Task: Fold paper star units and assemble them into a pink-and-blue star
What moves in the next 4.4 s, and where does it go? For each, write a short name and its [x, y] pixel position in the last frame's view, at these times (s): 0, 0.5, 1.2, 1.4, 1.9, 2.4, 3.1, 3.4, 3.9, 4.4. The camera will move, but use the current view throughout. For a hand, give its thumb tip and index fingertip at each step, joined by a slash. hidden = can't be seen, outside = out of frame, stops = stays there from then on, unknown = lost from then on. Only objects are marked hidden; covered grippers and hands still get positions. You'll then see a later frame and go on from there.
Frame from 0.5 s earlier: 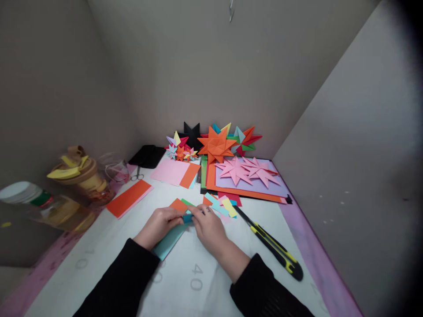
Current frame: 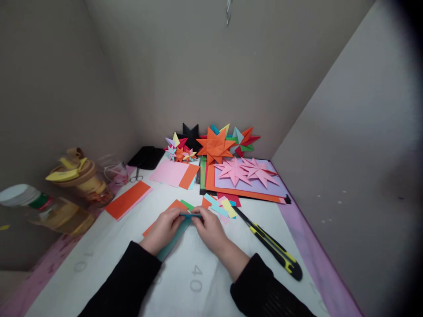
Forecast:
small blue paper squares: [190, 216] [186, 212] [169, 189] stops
stack of orange, green and light blue paper strips: [172, 232] [172, 232] [169, 227] [175, 230] [187, 212] [195, 209] [197, 210] [195, 212] [195, 211] [198, 207]
stack of orange and pink paper strips: [129, 201] [129, 201] [129, 201] [129, 201] [129, 201] [129, 201] [131, 197] [132, 198] [143, 200] [195, 209]
left hand: [184, 216]/[190, 214] [176, 210]/[179, 212] [171, 210]/[165, 203] [178, 228]/[172, 215] [186, 210]/[185, 204] [196, 219]/[191, 198] [134, 197]/[129, 192] [141, 204]/[133, 196] [152, 192]/[150, 188] [190, 209]/[190, 204]
right hand: [194, 217]/[191, 213] [200, 213]/[195, 216] [192, 221]/[190, 224] [188, 225]/[186, 229] [192, 221]/[195, 202] [196, 213]/[196, 203] [199, 212]/[196, 204] [198, 213]/[195, 204] [197, 213]/[195, 203] [201, 212]/[204, 197]

